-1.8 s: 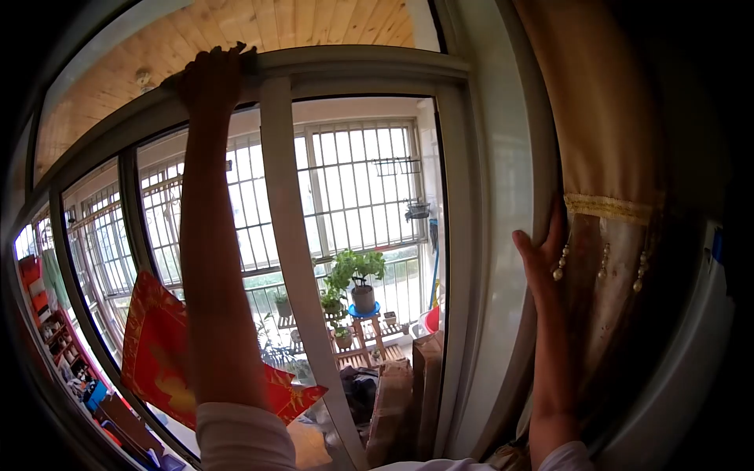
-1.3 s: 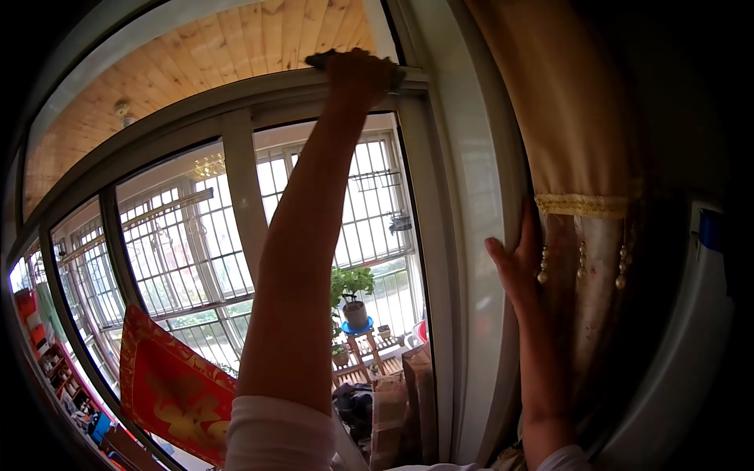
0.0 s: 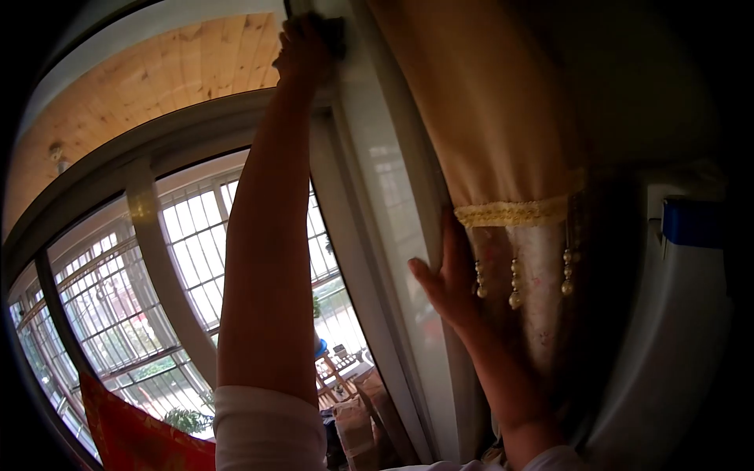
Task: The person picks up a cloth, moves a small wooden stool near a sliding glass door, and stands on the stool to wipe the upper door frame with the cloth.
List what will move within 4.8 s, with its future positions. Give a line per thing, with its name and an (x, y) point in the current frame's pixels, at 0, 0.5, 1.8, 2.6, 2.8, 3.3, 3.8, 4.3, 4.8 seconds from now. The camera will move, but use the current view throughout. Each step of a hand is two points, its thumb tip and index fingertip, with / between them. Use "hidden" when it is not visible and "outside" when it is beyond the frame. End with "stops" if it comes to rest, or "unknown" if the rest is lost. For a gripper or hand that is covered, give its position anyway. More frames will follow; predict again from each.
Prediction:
gray cleaning cloth: (323, 38) (327, 75) (301, 26) (333, 79) (330, 48) (337, 20) (371, 126) (370, 140) (311, 114)
left hand: (316, 40)/(305, 23) (323, 86)/(321, 71) (323, 36)/(306, 17) (318, 81)/(322, 68) (331, 59)/(325, 47) (345, 27)/(338, 20) (369, 148)/(359, 112) (371, 150)/(357, 123) (307, 124)/(314, 108)

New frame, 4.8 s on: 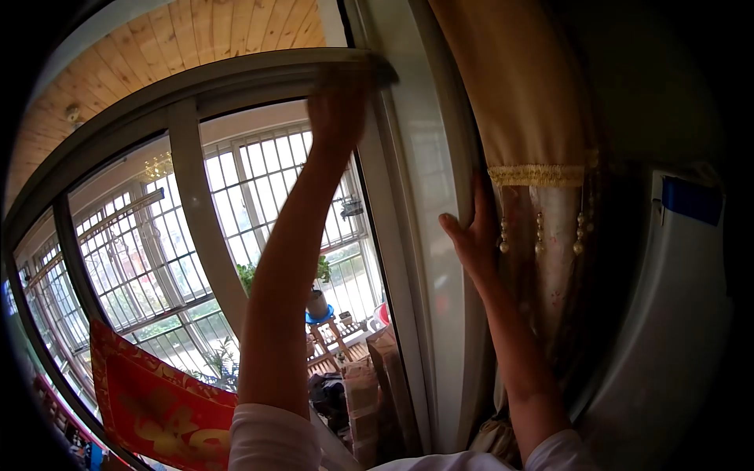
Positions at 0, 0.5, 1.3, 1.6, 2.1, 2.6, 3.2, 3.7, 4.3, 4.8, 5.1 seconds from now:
gray cleaning cloth: (363, 73) (315, 58) (132, 90) (300, 43) (196, 65) (67, 128) (63, 131) (234, 51) (344, 60) (120, 110) (83, 134)
left hand: (357, 82)/(366, 69) (316, 64)/(317, 51) (144, 80)/(126, 93) (322, 45)/(298, 46) (200, 56)/(192, 60) (81, 126)/(66, 132) (65, 136)/(58, 140) (234, 53)/(221, 54) (341, 67)/(343, 49) (115, 116)/(116, 101) (81, 137)/(80, 118)

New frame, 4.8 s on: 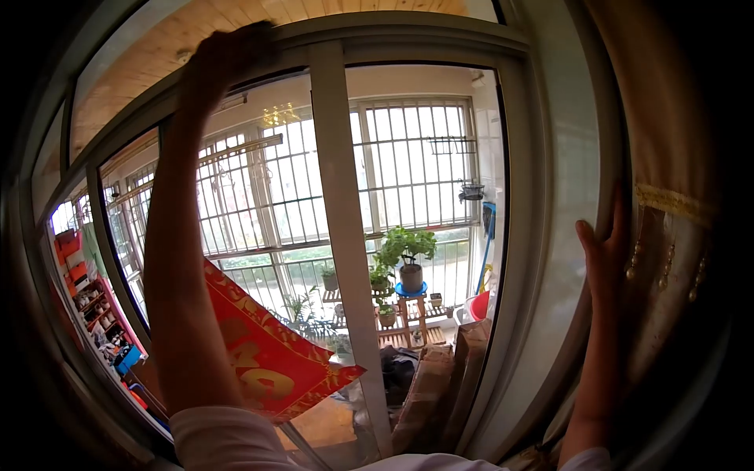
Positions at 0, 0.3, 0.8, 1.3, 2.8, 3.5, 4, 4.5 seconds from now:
gray cleaning cloth: (247, 45) (201, 63) (463, 25) (429, 25) (443, 71) (508, 140) (498, 181) (490, 208)
left hand: (242, 50)/(243, 37) (200, 66)/(199, 48) (465, 27)/(451, 12) (426, 28)/(421, 10) (457, 88)/(447, 62) (503, 155)/(504, 143) (483, 163)/(497, 169) (460, 210)/(453, 200)
right hand: (584, 224)/(617, 185) (586, 224)/(618, 186) (585, 221)/(618, 184) (588, 225)/(597, 186) (519, 206)/(524, 177) (534, 202)/(542, 175) (497, 207)/(504, 181) (521, 199)/(515, 190)

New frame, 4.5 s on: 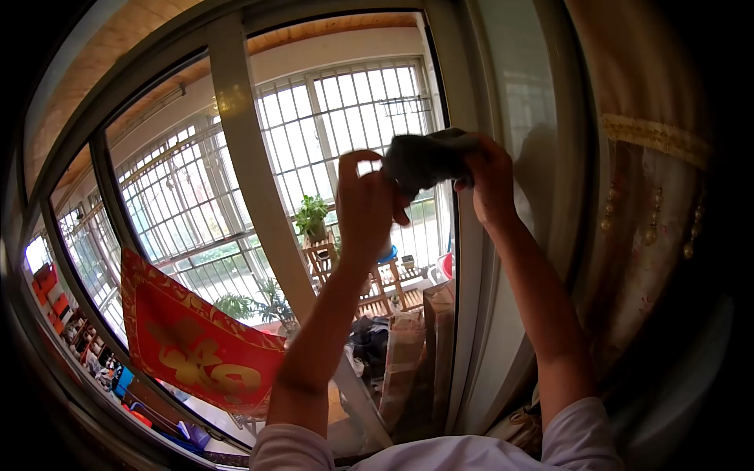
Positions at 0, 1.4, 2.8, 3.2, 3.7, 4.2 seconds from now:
gray cleaning cloth: (424, 161) (511, 19) outside outside outside outside
left hand: (385, 169)/(378, 158) (530, 55)/(514, 31) outside outside outside outside
right hand: (462, 148)/(454, 138) (555, 132)/(558, 94) (553, 147)/(539, 121) (551, 145)/(538, 127) (550, 145)/(537, 132) (550, 152)/(530, 132)

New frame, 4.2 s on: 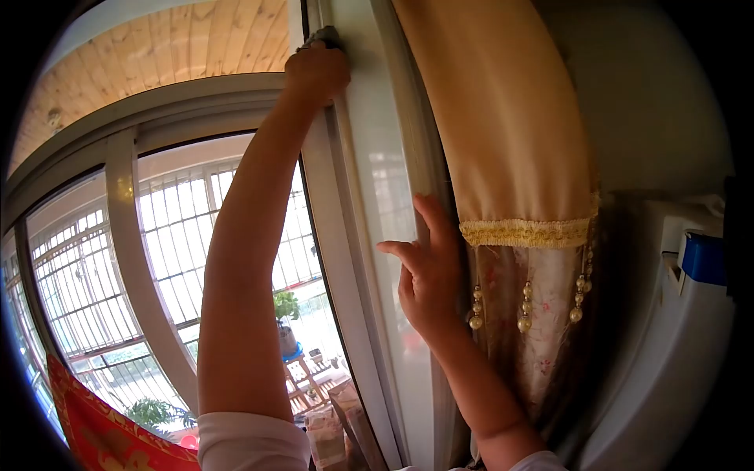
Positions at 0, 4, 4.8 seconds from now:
right hand: (415, 256)/(391, 245) (187, 103)/(187, 70) (193, 98)/(186, 75)

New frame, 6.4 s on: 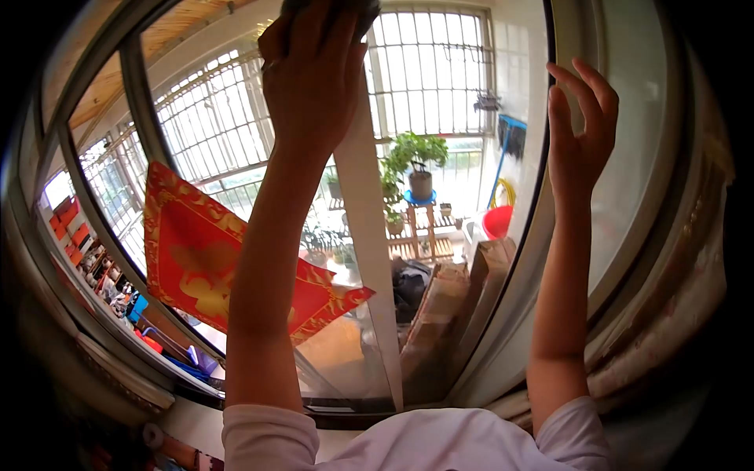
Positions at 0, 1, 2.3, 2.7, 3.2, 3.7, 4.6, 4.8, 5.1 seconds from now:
gray cleaning cloth: (336, 14) (354, 222) hidden (353, 409) (339, 458) outside outside stops
left hand: (361, 44)/(363, 11) (370, 220)/(353, 193) unknown
right hand: (554, 91)/(550, 72) (532, 268)/(531, 250) unknown

